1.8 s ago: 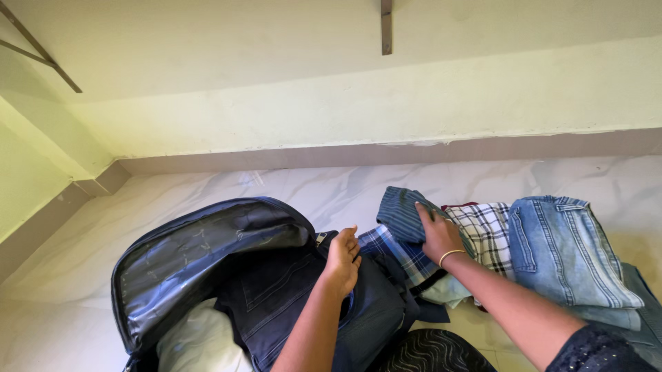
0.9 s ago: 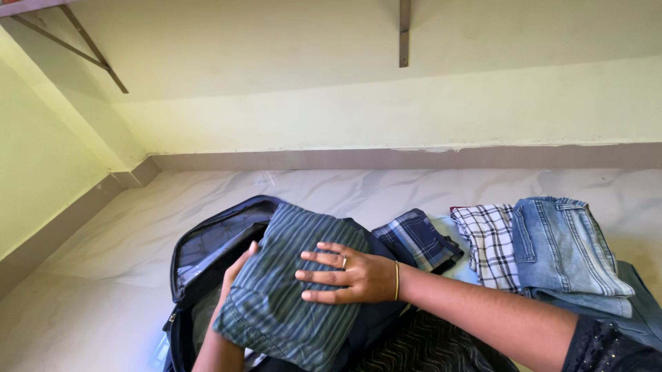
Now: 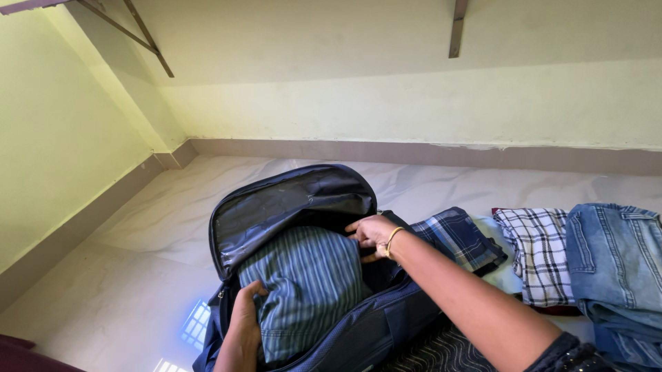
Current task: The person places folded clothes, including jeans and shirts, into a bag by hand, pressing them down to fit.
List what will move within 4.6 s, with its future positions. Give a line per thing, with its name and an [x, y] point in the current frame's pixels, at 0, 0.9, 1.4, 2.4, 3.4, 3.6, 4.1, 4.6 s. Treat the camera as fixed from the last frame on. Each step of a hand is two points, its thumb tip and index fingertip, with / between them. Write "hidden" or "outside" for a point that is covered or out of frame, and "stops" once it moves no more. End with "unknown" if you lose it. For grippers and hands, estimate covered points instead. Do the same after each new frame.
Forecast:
green striped shirt: [302, 287] [279, 302] [270, 302] [265, 297] [266, 297] [266, 295] [269, 300] [258, 284]
left hand: [264, 289]/[270, 285] [275, 306]/[253, 273] [300, 327]/[280, 250] [304, 321]/[288, 259] [305, 302]/[289, 260] [305, 304]/[289, 259] [303, 325]/[286, 264] [424, 194]/[405, 186]
right hand: [352, 233]/[346, 232] [272, 271]/[286, 275] [294, 276]/[293, 275] [300, 307]/[294, 267] [303, 304]/[294, 269] [301, 306]/[294, 267] [322, 246]/[314, 245] [469, 194]/[463, 194]

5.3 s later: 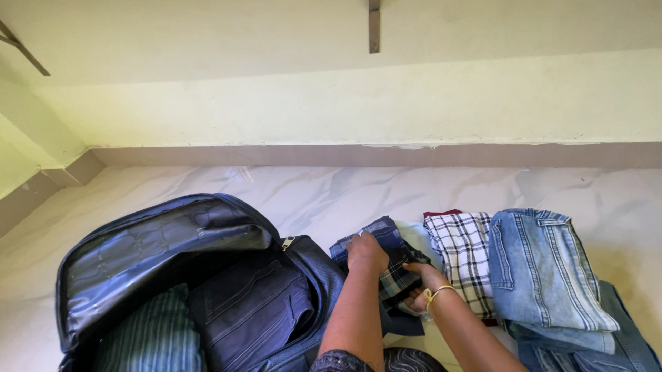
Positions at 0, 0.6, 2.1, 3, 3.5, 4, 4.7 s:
navy plaid shirt: [385, 258] [388, 259] [208, 325] [186, 342] [179, 335] [243, 302] [242, 309]
left hand: [379, 254]/[364, 239] [383, 244]/[355, 238] [155, 341]/[189, 324] [147, 340]/[162, 335] [125, 347]/[148, 347] [207, 329]/[217, 327] [241, 303]/[225, 270]
right hand: [406, 262]/[408, 277] [392, 259]/[391, 271] [245, 294]/[237, 293] [225, 327]/[221, 345] [224, 301]/[231, 323] [278, 295]/[307, 287] [233, 289]/[232, 255]

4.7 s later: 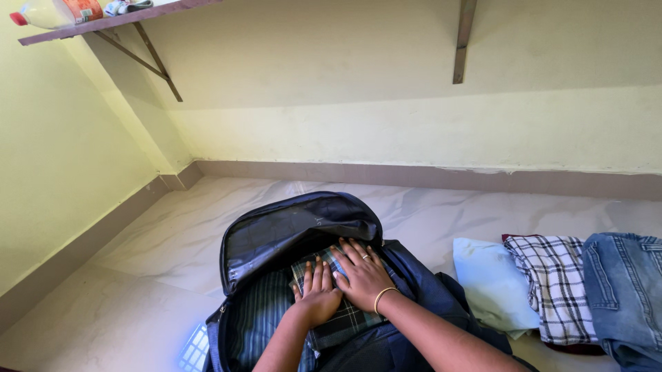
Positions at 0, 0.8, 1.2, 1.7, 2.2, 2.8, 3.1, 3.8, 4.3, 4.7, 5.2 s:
navy plaid shirt: [336, 295] [337, 288] [338, 291] [337, 291] [339, 292] [344, 298] [352, 297] [381, 284] stops
pale mint shirt: [494, 284] [494, 284] [494, 284] [494, 284] [494, 284] [494, 284] [494, 284] [491, 284] [483, 281] stops
left hand: [340, 286]/[324, 259] [354, 303]/[332, 267] [354, 304]/[325, 264] [354, 300]/[324, 264] [353, 301]/[322, 260] [351, 293]/[317, 265] [347, 297]/[317, 271] [487, 264]/[459, 253] [477, 283]/[447, 291] [474, 292]/[440, 304] [470, 284]/[461, 287]
right hand: [336, 273]/[333, 246] [335, 276]/[331, 251] [335, 276]/[332, 251] [335, 277]/[332, 252] [333, 274]/[330, 249] [332, 272]/[327, 253] [368, 256]/[360, 254] [483, 264]/[482, 254] [491, 286]/[500, 280] [491, 287]/[496, 275] [495, 297]/[494, 271]

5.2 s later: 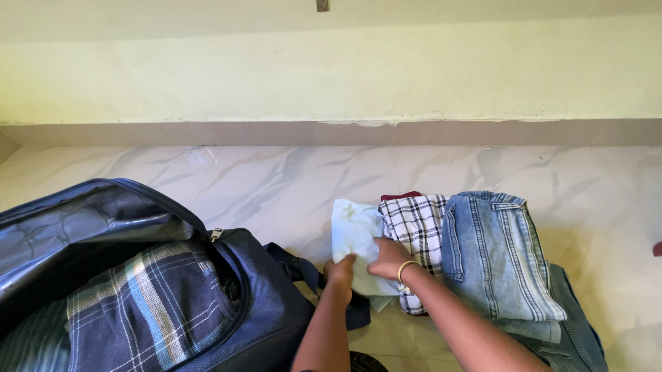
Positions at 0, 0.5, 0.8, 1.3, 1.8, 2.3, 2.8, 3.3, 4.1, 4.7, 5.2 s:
pale mint shirt: [362, 248] [347, 246] [325, 219] [168, 209] [104, 310] [54, 357] [107, 308] [92, 332] [68, 339] outside [92, 293]
left hand: [353, 255]/[347, 257] [347, 230]/[332, 237] [333, 212]/[317, 219] [176, 212]/[194, 198] [78, 333]/[99, 332] [40, 248]/[72, 256] [127, 278]/[88, 257] [118, 289]/[91, 271] [35, 307]/[50, 288] outside [38, 311]/[86, 313]
right hand: [373, 269]/[376, 238] [349, 284]/[356, 232] [351, 247]/[343, 209] [228, 232]/[197, 194] [130, 327]/[96, 313] outside/[29, 369] outside/[13, 371] outside/[51, 366] outside/[51, 346] [12, 230]/[18, 206] [168, 270]/[153, 246]

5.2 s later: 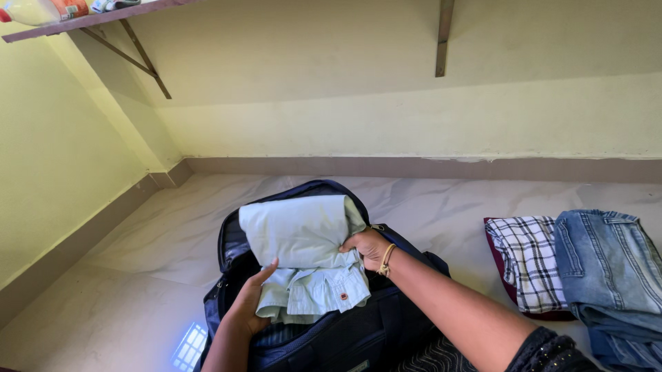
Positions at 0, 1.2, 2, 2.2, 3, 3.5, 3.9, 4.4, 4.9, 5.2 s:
pale mint shirt: [305, 253] [283, 277] [282, 290] [284, 288] [275, 293] [279, 297] [285, 299] [278, 297] stops
left hand: [273, 261]/[288, 271] [265, 300]/[270, 294] [263, 266]/[265, 259] [280, 262]/[269, 254] [263, 265]/[245, 251] [273, 275]/[269, 265] [280, 280]/[271, 267] stops
right hand: [340, 249]/[329, 232] [306, 229]/[295, 247] [277, 272]/[277, 257] [281, 266]/[278, 251] [265, 304]/[266, 276] [278, 310]/[285, 259] [286, 311]/[286, 263] [286, 314]/[284, 264] [296, 279]/[287, 269] [315, 269]/[312, 248]

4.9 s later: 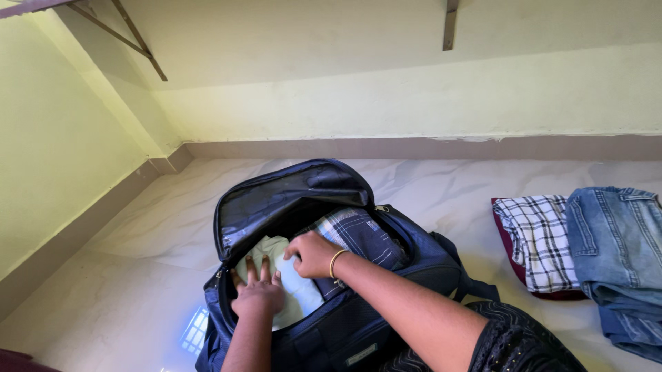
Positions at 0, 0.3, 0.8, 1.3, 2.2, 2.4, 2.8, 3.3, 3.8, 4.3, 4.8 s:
pale mint shirt: [277, 281] [275, 282] [276, 281] [275, 284] [273, 280] [270, 276] [263, 272] stops
light blue folded jeans: [618, 245] [618, 245] [618, 245] [618, 245] [618, 245] [618, 245] [618, 245] [618, 245] [612, 260] [609, 259] [614, 244]
left hand: [277, 271]/[265, 252] [274, 272]/[263, 254] [272, 273]/[263, 255] [273, 272]/[263, 260] [275, 270]/[265, 256] [269, 271]/[262, 255] [292, 255]/[298, 241] [440, 226]/[448, 205] [564, 249]/[542, 230] [579, 258]/[545, 263] [592, 245]/[576, 249]
right hand: [292, 266]/[283, 256] [311, 256]/[308, 234] [310, 255]/[307, 234] [310, 255]/[307, 234] [313, 256]/[306, 238] [316, 256]/[306, 239] [324, 259]/[313, 240] [483, 191]/[475, 180] [590, 242]/[649, 230] [597, 251]/[618, 263] [618, 231]/[600, 237]

